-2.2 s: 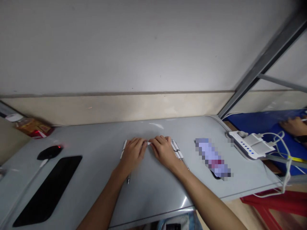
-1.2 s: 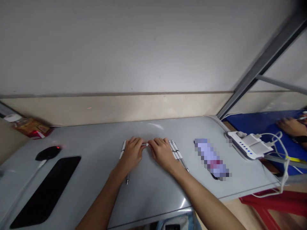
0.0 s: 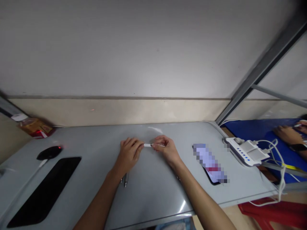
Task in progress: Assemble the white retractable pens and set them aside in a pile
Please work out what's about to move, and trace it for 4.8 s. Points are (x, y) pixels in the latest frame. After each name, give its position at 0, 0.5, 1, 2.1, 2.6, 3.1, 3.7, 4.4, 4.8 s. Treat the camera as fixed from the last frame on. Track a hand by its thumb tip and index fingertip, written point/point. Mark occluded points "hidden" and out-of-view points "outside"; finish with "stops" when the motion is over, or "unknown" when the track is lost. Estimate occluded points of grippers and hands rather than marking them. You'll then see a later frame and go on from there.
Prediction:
white retractable pen with grey grip: (149, 145) (166, 148) (164, 148) (160, 153) (165, 165) (169, 168) stops
white retractable pen with grey grip: (127, 178) (127, 178) (127, 178) (127, 178) (127, 178) (127, 178) (127, 178) (131, 159) (143, 154)
left hand: (143, 147)/(145, 147) (134, 143)/(133, 140) (134, 150)/(130, 141) (136, 148)/(132, 144) (135, 147)/(133, 144) (136, 147)/(131, 149) (137, 150)/(132, 152) (138, 151)/(133, 154) (145, 150)/(146, 153)
right hand: (153, 146)/(155, 140) (168, 133)/(165, 130) (166, 134)/(163, 132) (161, 139)/(159, 138) (160, 150)/(159, 149) (163, 152)/(162, 145) (162, 153)/(162, 146) (161, 154)/(161, 148) (157, 152)/(156, 140)

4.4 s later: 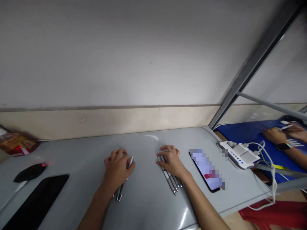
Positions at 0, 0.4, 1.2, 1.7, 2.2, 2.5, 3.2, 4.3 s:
white retractable pen with grey grip: (127, 172) (139, 166) (142, 158) (141, 160) (140, 162) (139, 161) (143, 158) (143, 158)
left hand: (134, 162)/(128, 166) (141, 160)/(142, 164) (143, 162)/(143, 160) (142, 160)/(143, 160) (138, 160)/(140, 166) (136, 160)/(138, 166) (143, 161)/(143, 161) (142, 159)/(143, 162)
right hand: (158, 163)/(157, 157) (154, 162)/(153, 149) (154, 159)/(150, 161) (157, 155)/(157, 166) (156, 156)/(158, 167) (155, 159)/(152, 160) (156, 158)/(154, 158) (159, 156)/(156, 157)

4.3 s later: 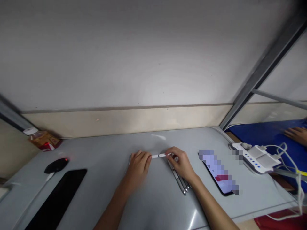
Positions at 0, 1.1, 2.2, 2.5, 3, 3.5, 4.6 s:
left hand: (152, 158)/(152, 161) (146, 155)/(151, 154) (152, 159)/(153, 161) stops
right hand: (168, 155)/(165, 156) (175, 151)/(169, 148) (167, 154)/(164, 155) (166, 157)/(164, 152) (166, 157)/(166, 159) (165, 158)/(164, 156) (164, 160)/(162, 154)

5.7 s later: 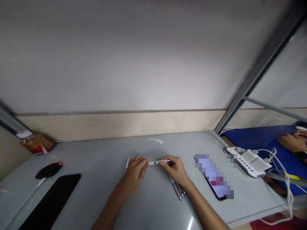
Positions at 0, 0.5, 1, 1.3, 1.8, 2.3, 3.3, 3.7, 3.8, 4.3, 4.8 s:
white retractable pen with grey grip: (152, 163) (174, 164) (169, 169) (169, 170) (170, 169) (171, 167) (170, 181) stops
white retractable pen with grey grip: hidden hidden (126, 195) (126, 195) (126, 195) (126, 195) (126, 195) (126, 195) (131, 175) (134, 168) (147, 168)
left hand: (148, 165)/(149, 169) (138, 159)/(139, 157) (132, 162)/(132, 159) (132, 162)/(133, 159) (133, 162)/(132, 159) (133, 161)/(131, 159) (136, 160)/(135, 160) (138, 161)/(132, 160) (138, 161)/(133, 162) (140, 162)/(135, 163) (151, 166)/(149, 169)
right hand: (160, 163)/(160, 165) (175, 149)/(172, 146) (168, 152)/(165, 148) (169, 152)/(165, 149) (170, 151)/(167, 148) (170, 150)/(166, 148) (161, 173)/(162, 161) (165, 161)/(165, 156) (169, 156)/(168, 154) (168, 158)/(166, 157) (159, 165)/(157, 159)

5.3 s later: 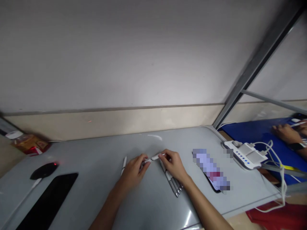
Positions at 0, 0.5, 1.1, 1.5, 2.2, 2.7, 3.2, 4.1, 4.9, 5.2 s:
white retractable pen with grey grip: (150, 160) (150, 157) (148, 157) (149, 158) (150, 157) (150, 158) (151, 159) (151, 153) (151, 158) (151, 158)
left hand: (149, 163)/(149, 161) (146, 160)/(148, 159) (143, 158)/(144, 163) (144, 159)/(145, 162) (146, 160)/(147, 160) (145, 160)/(146, 163) (146, 161)/(150, 161) (140, 160)/(148, 155) (147, 161)/(149, 162) (147, 161)/(149, 162)
right hand: (159, 155)/(159, 160) (162, 152)/(163, 164) (160, 157)/(157, 156) (161, 156)/(158, 152) (159, 158)/(157, 153) (159, 159)/(155, 157) (161, 159)/(156, 158) (167, 153)/(161, 150) (159, 157)/(157, 155) (160, 157)/(158, 155)

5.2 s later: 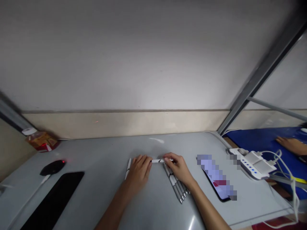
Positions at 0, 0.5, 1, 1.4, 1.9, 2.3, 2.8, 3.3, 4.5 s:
white retractable pen with grey grip: (155, 161) (154, 160) (154, 161) (153, 160) (153, 160) (153, 162) (164, 159) (178, 164) (177, 162)
white retractable pen with grey grip: (128, 169) (128, 169) (128, 169) (128, 169) (128, 169) (128, 169) (128, 169) hidden (136, 163)
left hand: (151, 164)/(153, 165) (150, 163)/(152, 165) (150, 163)/(153, 165) (150, 163)/(152, 165) (150, 163)/(152, 165) (146, 163)/(149, 168) (152, 164)/(153, 168) (137, 161)/(135, 156) (139, 161)/(140, 155)
right hand: (165, 160)/(162, 158) (165, 161)/(164, 158) (166, 158)/(166, 164) (164, 163)/(164, 159) (164, 163)/(163, 161) (163, 161)/(169, 171) (174, 150)/(171, 153) (179, 149)/(175, 144) (177, 149)/(173, 146)

